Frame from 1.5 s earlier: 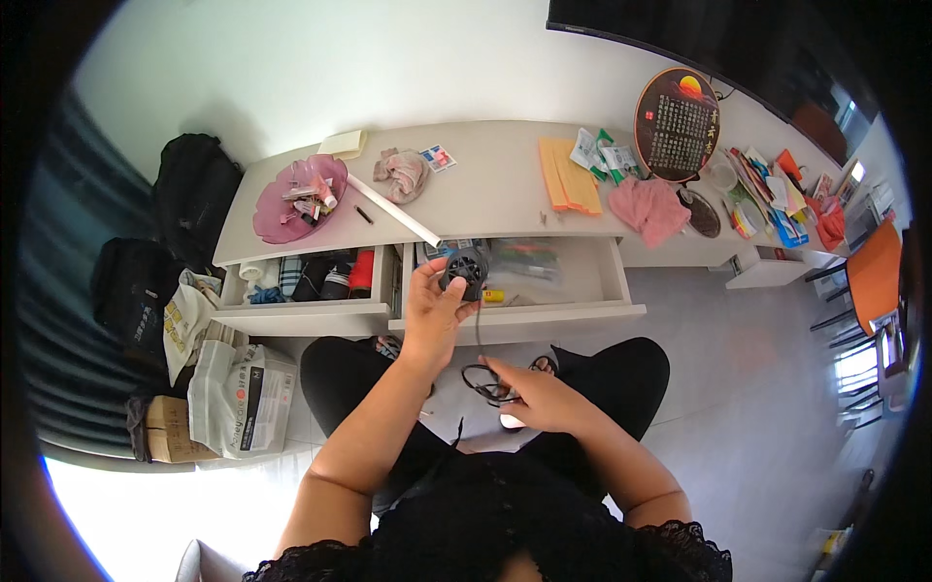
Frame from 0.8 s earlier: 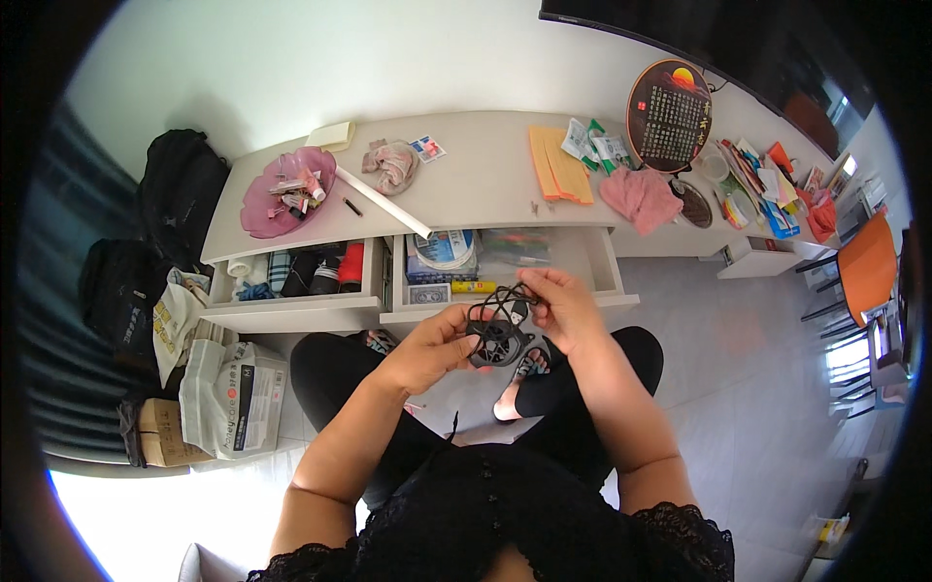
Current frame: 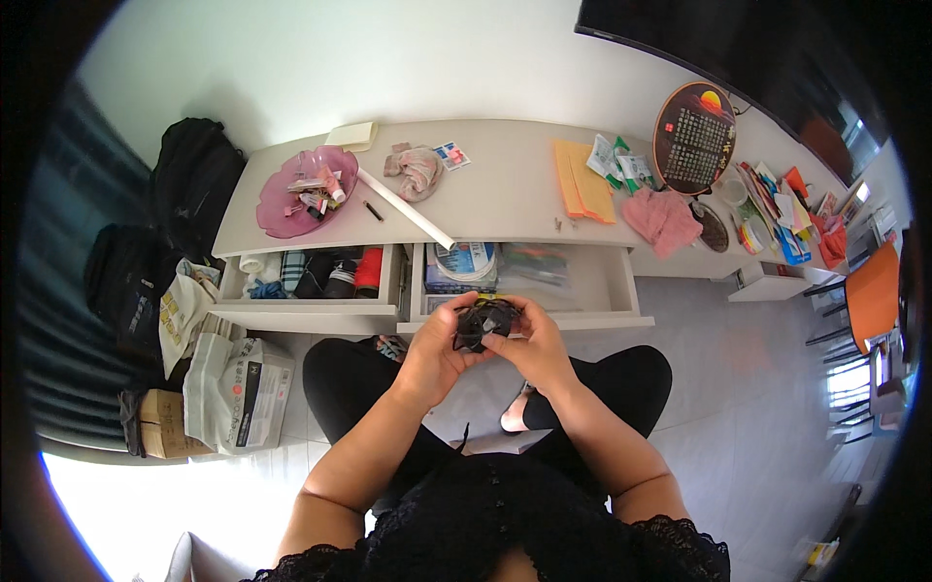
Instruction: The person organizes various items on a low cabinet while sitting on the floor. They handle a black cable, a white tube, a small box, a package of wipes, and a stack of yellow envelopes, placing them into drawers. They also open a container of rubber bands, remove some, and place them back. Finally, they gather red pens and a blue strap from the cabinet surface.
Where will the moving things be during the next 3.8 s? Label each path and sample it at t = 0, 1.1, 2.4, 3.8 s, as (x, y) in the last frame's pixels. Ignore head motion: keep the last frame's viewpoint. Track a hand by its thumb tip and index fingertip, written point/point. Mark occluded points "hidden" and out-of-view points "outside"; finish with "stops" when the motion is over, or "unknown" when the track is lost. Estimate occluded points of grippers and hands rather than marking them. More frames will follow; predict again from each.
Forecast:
small black device with cable: (486, 323) (474, 294) (485, 319) (471, 285)
left hand: (464, 317)/(476, 297) (486, 321)/(456, 270) (467, 341)/(471, 332) (470, 319)/(451, 286)
right hand: (488, 337)/(499, 300) (473, 320)/(465, 284) (499, 333)/(527, 277) (493, 307)/(517, 252)

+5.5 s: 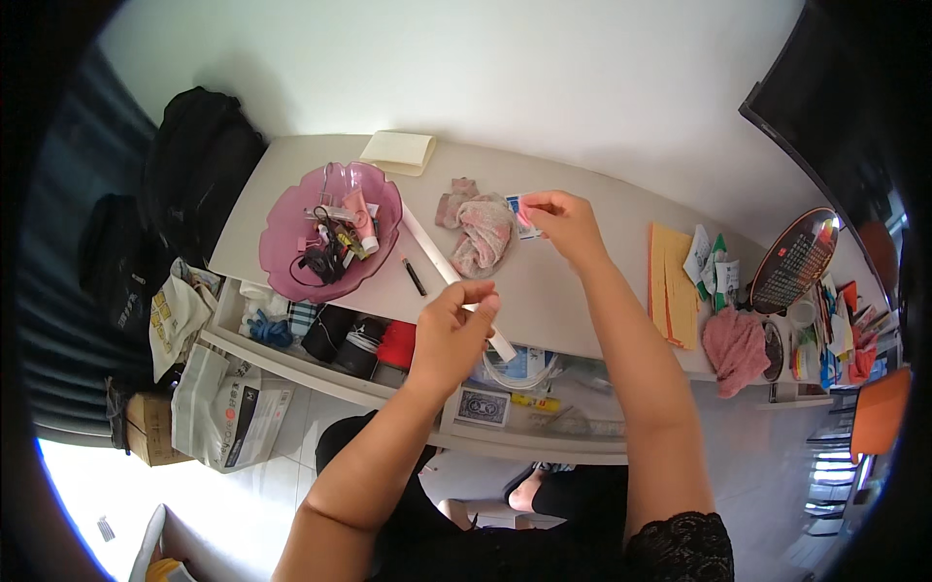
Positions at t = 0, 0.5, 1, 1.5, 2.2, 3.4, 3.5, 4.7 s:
small pink item: (526, 212) (472, 297) (350, 243) (416, 248) (343, 238) (354, 263) stops
blue and white bandage strips: (521, 218) (521, 218) (521, 218) (523, 213) (523, 214) (532, 382) (544, 381) (539, 462)
left hand: (489, 294)/(491, 287) (464, 293)/(481, 288) (350, 243)/(360, 239) (415, 261)/(423, 255) (346, 242)/(350, 254) (528, 351)/(526, 343) (535, 364)/(533, 360) (510, 470)/(506, 468)
right hand: (523, 220)/(520, 212) (483, 310)/(487, 290) (506, 285)/(505, 273) (530, 210)/(534, 200) (532, 232)/(530, 232) (551, 351)/(554, 356) (558, 358)/(560, 363) (555, 465)/(554, 459)

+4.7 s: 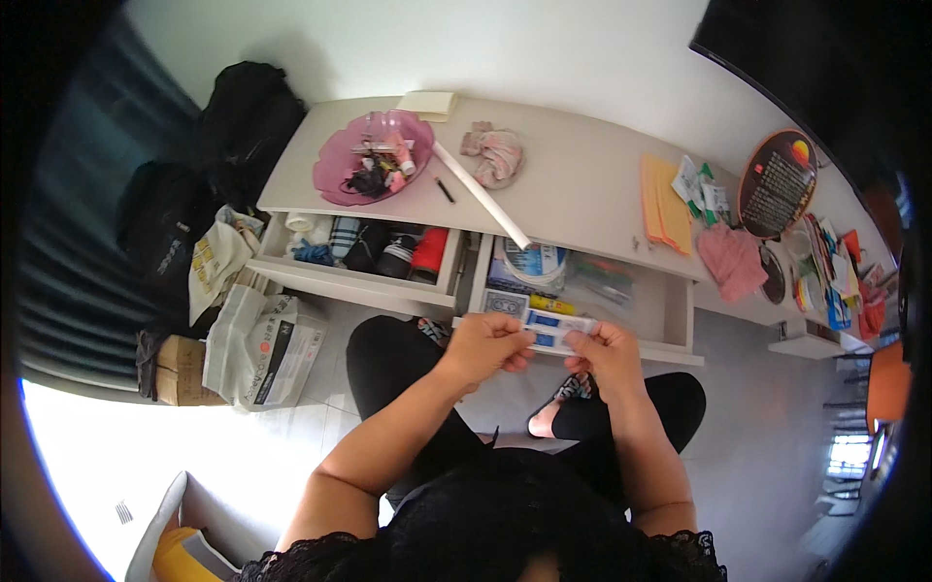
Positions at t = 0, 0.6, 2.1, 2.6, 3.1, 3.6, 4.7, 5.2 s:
blue and white bandage strips: (558, 332) (612, 282) (530, 296) (533, 303) (527, 306) (383, 244) (347, 232) (346, 230)
left hand: (532, 336)/(529, 339) (489, 265)/(488, 281) (511, 295)/(506, 287) (509, 290)/(509, 293) (504, 293)/(502, 295) (354, 258)/(358, 259) (334, 239)/(334, 239) (467, 211)/(455, 205)
right hand: (572, 336)/(572, 334) (626, 286)/(624, 294) (558, 296)/(555, 304) (550, 295)/(545, 301) (576, 282)/(572, 287) (597, 316)/(594, 322) (600, 338)/(596, 339) (585, 299)/(580, 321)

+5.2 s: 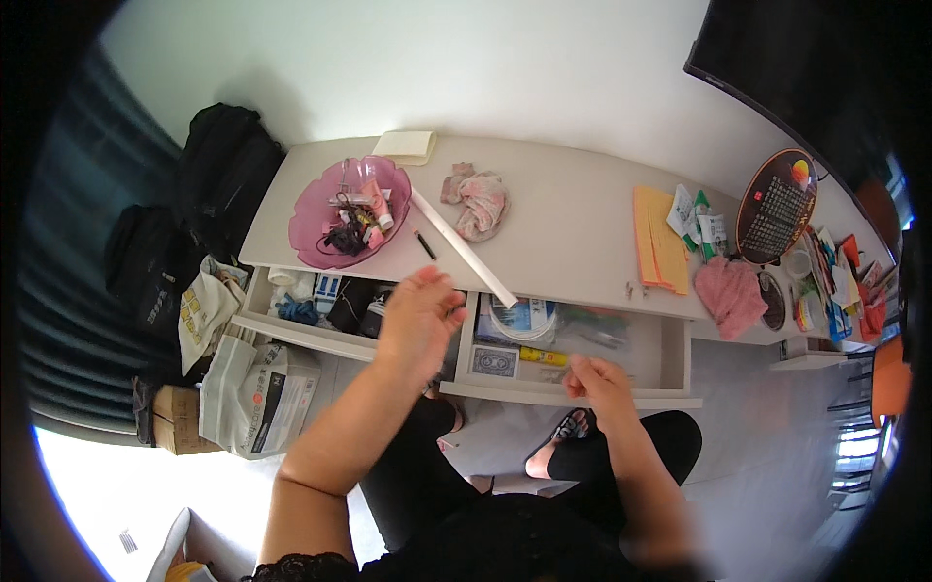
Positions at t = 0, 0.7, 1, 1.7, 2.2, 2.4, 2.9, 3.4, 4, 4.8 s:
bunch of green and white packets: (696, 221) (698, 214) (695, 213) (676, 194) (575, 384) (595, 452) (584, 425) (552, 325) (551, 324) (575, 262)
stack of yellow envelopes: (660, 239) (660, 239) (660, 239) (660, 239) (660, 239) (660, 239) (660, 239) (645, 234) (670, 227) (702, 343)
left hand: (445, 280)/(434, 271) (527, 328)/(527, 319) (547, 331)/(547, 325) (577, 342)/(573, 307) (554, 388)/(574, 368) (587, 440)/(596, 416) (582, 448)/(573, 399) (553, 352)/(537, 314) (555, 346)/(538, 315) (578, 271)/(566, 261)
right hand: (576, 359)/(571, 381) (681, 223)/(717, 217) (666, 218)/(706, 213) (695, 216)/(701, 209) (552, 461)/(575, 432) (607, 450)/(650, 402) (623, 408)/(618, 377) (650, 238)/(682, 232) (674, 230)/(678, 222) (717, 367)/(712, 339)

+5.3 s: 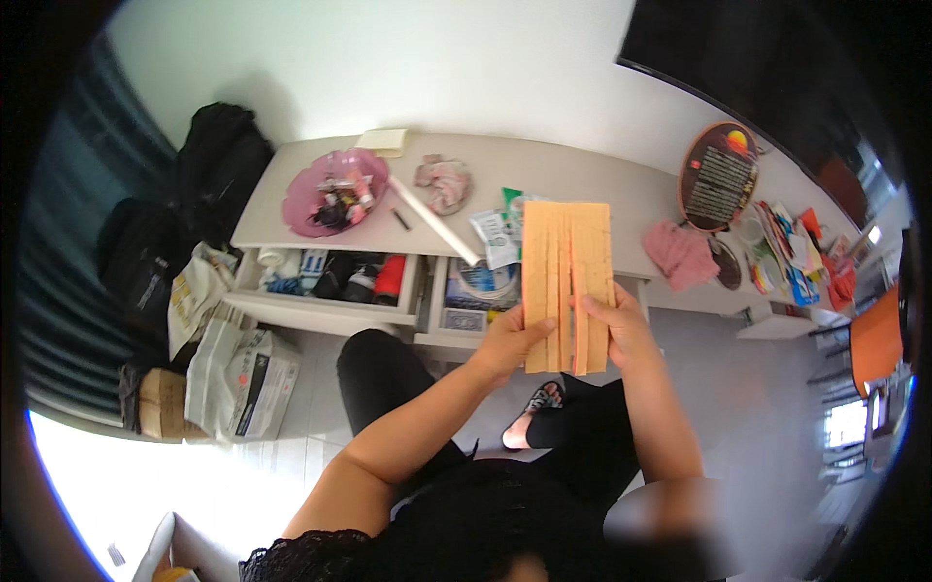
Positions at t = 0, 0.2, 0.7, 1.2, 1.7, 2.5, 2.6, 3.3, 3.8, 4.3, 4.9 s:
stack of yellow envelopes: (566, 285) (518, 293) (340, 314) (314, 278) (319, 264) (323, 261) stops
left hand: (555, 318)/(558, 309) (515, 328)/(517, 314) (348, 336)/(351, 316) (318, 283)/(323, 279) (328, 267)/(330, 262) (321, 267)/(320, 265) (319, 265)/(317, 265) (312, 289)/(296, 282) (467, 357)/(460, 330) (548, 397)/(554, 375) (576, 367)/(581, 340)
right hand: (586, 299)/(583, 281) (538, 317)/(537, 296) (377, 308)/(375, 304) (348, 276)/(345, 277) (380, 285)/(381, 284) (435, 306)/(429, 306) (438, 308)/(432, 308) (485, 340)/(476, 339) (558, 401)/(545, 394) (502, 430)/(504, 423) (531, 447)/(531, 447)

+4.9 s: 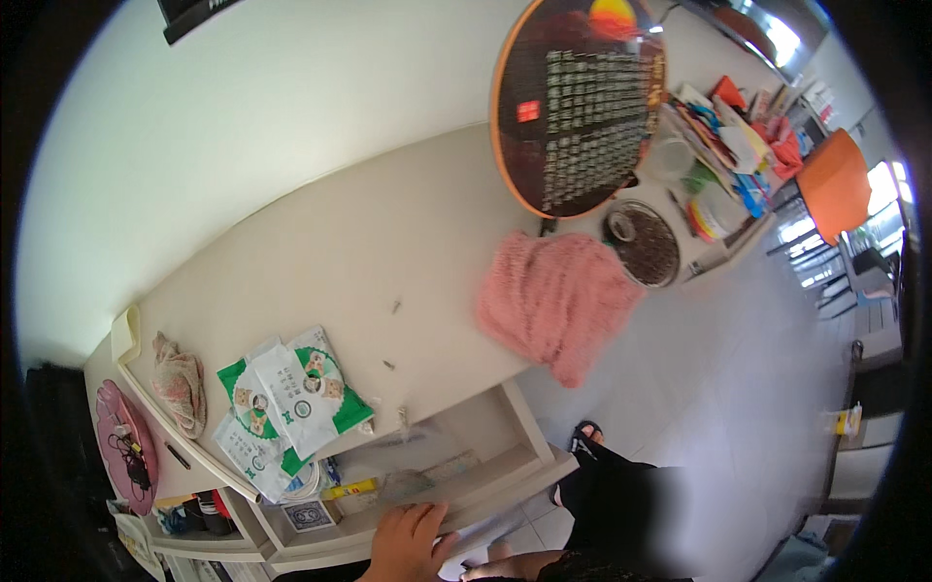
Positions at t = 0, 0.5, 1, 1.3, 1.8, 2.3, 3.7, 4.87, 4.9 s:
fluffy pink towel: (558, 303) (558, 303) (558, 303) (558, 303) (558, 303) (558, 303) (558, 303) (502, 309) (517, 311)
empty beige drawer: (608, 303) (608, 303) (608, 303) (611, 294) (629, 323) (655, 338) (658, 344) (666, 341) (666, 341)
left hand: (452, 539)/(442, 508) (449, 520)/(444, 506) (599, 448)/(589, 416) (628, 456)/(619, 430) (604, 424)/(605, 384) (615, 415)/(616, 383) (622, 424)/(619, 415) (529, 334)/(513, 307) (544, 330)/(532, 304)
right hand: (478, 535)/(481, 527) (525, 528)/(531, 527) (522, 386)/(513, 395) (579, 294)/(544, 291) (610, 339)/(577, 329) (596, 362)/(565, 355) (583, 487)/(585, 478) (657, 279)/(651, 268) (651, 276)/(647, 264)

